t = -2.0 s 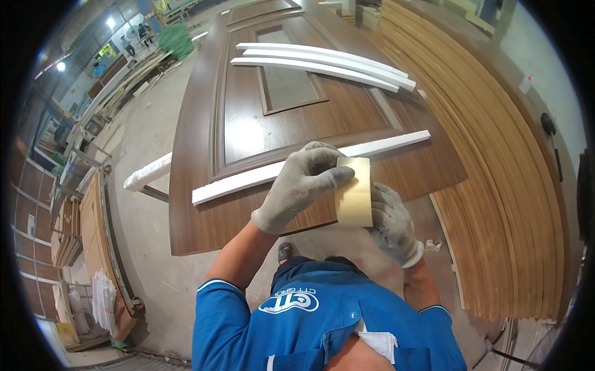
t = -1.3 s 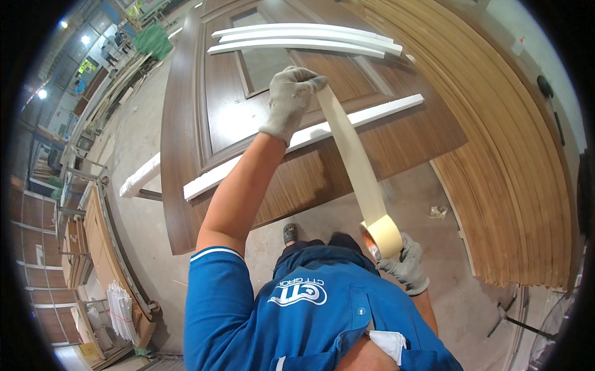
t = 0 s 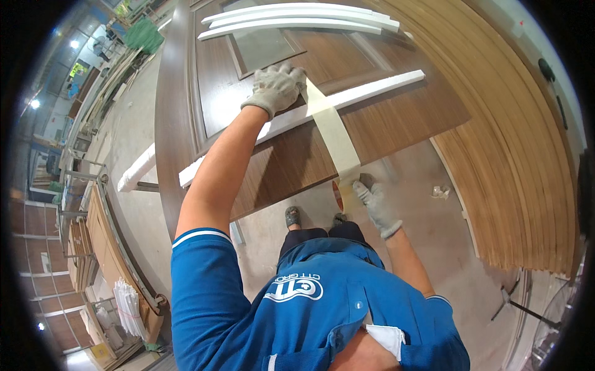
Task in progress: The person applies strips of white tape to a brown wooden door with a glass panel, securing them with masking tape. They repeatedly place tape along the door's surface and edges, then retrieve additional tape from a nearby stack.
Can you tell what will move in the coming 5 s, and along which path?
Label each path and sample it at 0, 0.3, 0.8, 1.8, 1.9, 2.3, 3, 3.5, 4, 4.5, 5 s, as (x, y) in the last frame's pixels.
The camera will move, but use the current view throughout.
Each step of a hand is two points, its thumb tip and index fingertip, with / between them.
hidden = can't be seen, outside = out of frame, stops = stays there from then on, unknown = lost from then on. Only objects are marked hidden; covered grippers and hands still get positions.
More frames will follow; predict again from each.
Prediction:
roll of masking tape: (347, 193) (353, 197) (366, 188) (406, 210) (418, 207) (479, 178) (481, 123) (456, 59) (462, 53) (434, 32) (389, 5)
left hand: (301, 83)/(300, 72) (348, 150)/(343, 138) (347, 149)/(340, 137) (292, 73)/(304, 59) (293, 75)/(308, 65) (294, 93)/(306, 82) (292, 98)/(293, 84) (330, 3)/(296, 4) (335, 33)/(313, 19) (297, 32)/(289, 32) (302, 13)/(293, 9)
right hand: (353, 185)/(351, 192) (357, 184)/(356, 183) (341, 204)/(349, 199) (412, 201)/(412, 210) (424, 198)/(425, 208) (491, 170)/(488, 177) (492, 113)/(492, 121) (462, 51)/(464, 56) (462, 44)/(464, 50) (432, 23)/(435, 28) outside/(385, 2)

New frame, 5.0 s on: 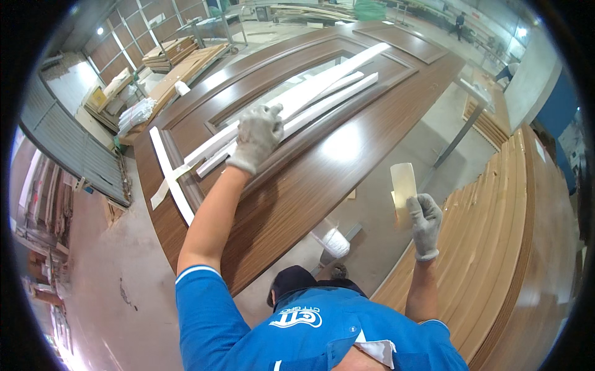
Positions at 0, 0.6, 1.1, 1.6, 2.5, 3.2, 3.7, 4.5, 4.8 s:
roll of masking tape: (403, 209) (392, 212) (372, 195) (374, 203) (355, 221) (363, 203) (403, 235) (448, 165) (457, 167)
long white foam strip: (311, 88) (321, 144) (318, 149) stops
left hand: (278, 120)/(279, 109) (288, 165)/(287, 155) (336, 156)/(328, 147) (323, 129)/(321, 128) (343, 172)/(338, 166) (343, 173)/(341, 167) (268, 139)/(250, 100) (299, 125)/(294, 89) (310, 111)/(307, 81)
right hand: (410, 198)/(407, 202) (401, 200)/(398, 205) (375, 183)/(374, 187) (376, 220)/(389, 173) (358, 211)/(355, 202) (345, 208)/(350, 208) (409, 217)/(411, 223) (451, 151)/(452, 157) (462, 153)/(463, 160)

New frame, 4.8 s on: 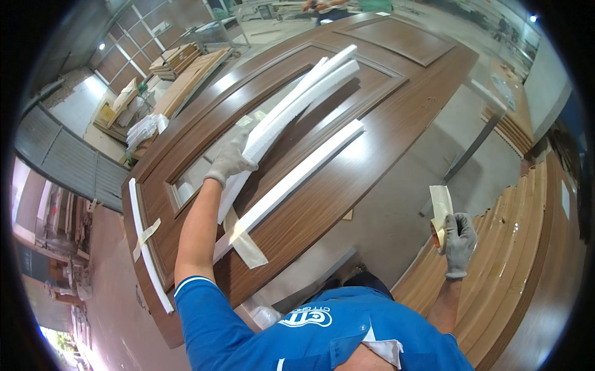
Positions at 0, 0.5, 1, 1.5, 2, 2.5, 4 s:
roll of masking tape: (440, 233) (468, 179) (489, 157) (473, 129) (460, 106) (458, 104) (453, 126)
white foam strip: hidden hidden hidden (385, 72) (388, 66) (391, 53) (391, 53)
left hand: (254, 165)/(250, 126) (338, 87)/(332, 58) (370, 51)/(357, 41) (406, 98)/(402, 89) (389, 72)/(387, 65) (446, 80)/(440, 84) (445, 101)/(443, 99)
right hand: (451, 214)/(451, 223) (475, 162)/(475, 169) (495, 144)/(495, 151) (478, 116)/(478, 122) (461, 95)/(462, 98) (458, 101)/(453, 95) (450, 115)/(448, 118)

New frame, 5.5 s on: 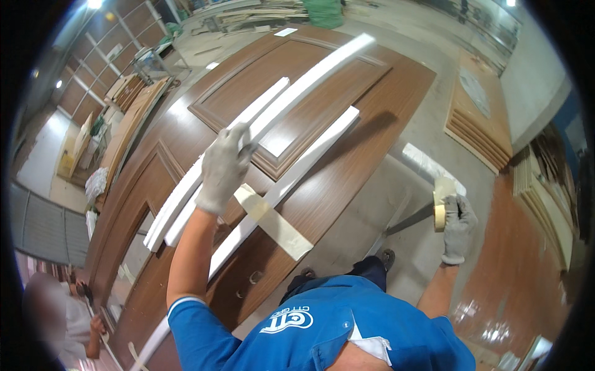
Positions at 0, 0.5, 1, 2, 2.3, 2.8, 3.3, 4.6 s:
roll of masking tape: (441, 215) (496, 178) (493, 174) (465, 124) (463, 124) (457, 105) (451, 118) (430, 119)
white foam strip: (260, 125) (288, 115) (237, 97) (351, 85) (365, 90) (384, 81) stops
short white foam strip: hidden hidden (309, 53) (348, 66) stops
left hand: (253, 142)/(247, 128) (293, 110)/(299, 99) (294, 101)/(284, 101) (376, 79)/(374, 71) (386, 76)/(381, 70) (451, 94)/(444, 99) (387, 57)/(381, 59) (406, 104)/(403, 102)
right hand: (449, 197)/(447, 199) (501, 164)/(498, 170) (499, 161)/(496, 165) (463, 113)/(463, 118) (462, 113)/(460, 118) (452, 102)/(445, 99) (459, 132)/(438, 117) (424, 118)/(425, 119)

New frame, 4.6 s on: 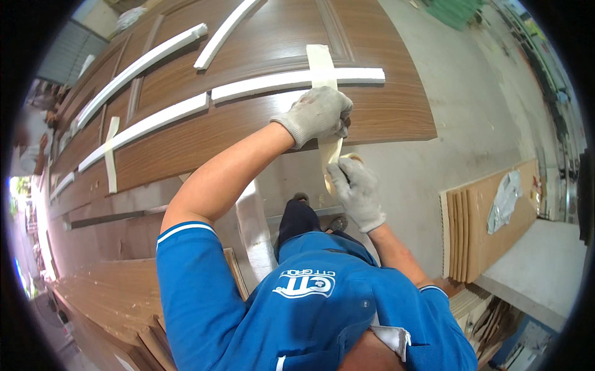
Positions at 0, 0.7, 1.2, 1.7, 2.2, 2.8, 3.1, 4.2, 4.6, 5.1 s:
roll of masking tape: (340, 176) (434, 187) (452, 119) (464, 95) (442, 53) (427, 31) (415, 28) (389, 42) (395, 18) (405, 18)
short white foam strip: (229, 25) (233, 19) (344, 3) (333, 4) (341, 10) stops
left hand: (338, 130)/(337, 124) (217, 43)/(210, 36) (345, 24)/(339, 17) (339, 22)/(329, 17) (409, 11)/(390, 13) outside outside/(285, 4) (363, 21)/(353, 19) stops
right hand: (330, 167)/(335, 170) (439, 172)/(435, 176) (459, 106)/(454, 110) (466, 83)/(461, 86) (441, 42)/(435, 47) (437, 36)/(407, 13) (423, 31)/(398, 12) (381, 33)/(377, 39) (392, 31)/(394, 29) (413, 31)/(413, 29)

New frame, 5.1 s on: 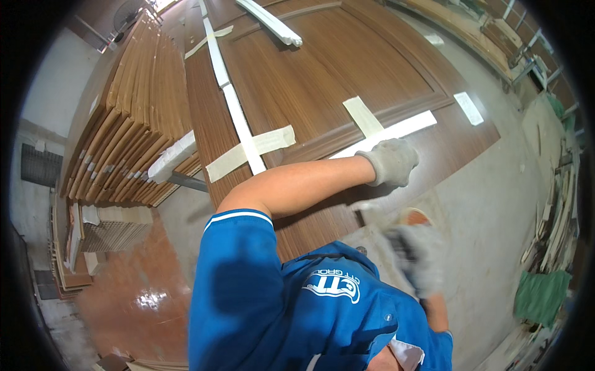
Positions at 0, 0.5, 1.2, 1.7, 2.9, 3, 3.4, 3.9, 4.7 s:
roll of masking tape: (415, 225) (478, 242) (510, 200) (521, 162) (501, 89) (496, 85) (474, 67) (458, 47) (454, 48)
long white foam strip: (268, 22) (264, 14) outside (409, 32) (390, 37) (391, 38) (384, 39) (401, 36) (401, 36)
left hand: (400, 182)/(399, 172) (299, 38)/(281, 30) (368, 33)/(364, 22) (442, 71)/(429, 75) (391, 50)/(385, 48) (400, 42)/(389, 38) (397, 53)/(390, 49) (454, 36)/(444, 40) (379, 39)/(371, 47)
right hand: (397, 240)/(400, 240) (487, 234)/(481, 239) (516, 190)/(511, 192) (525, 153)/(522, 156) (499, 81)/(498, 85) (495, 77)/(494, 80) (472, 60)/(469, 61) (451, 45)/(445, 46) (460, 51)/(434, 41)

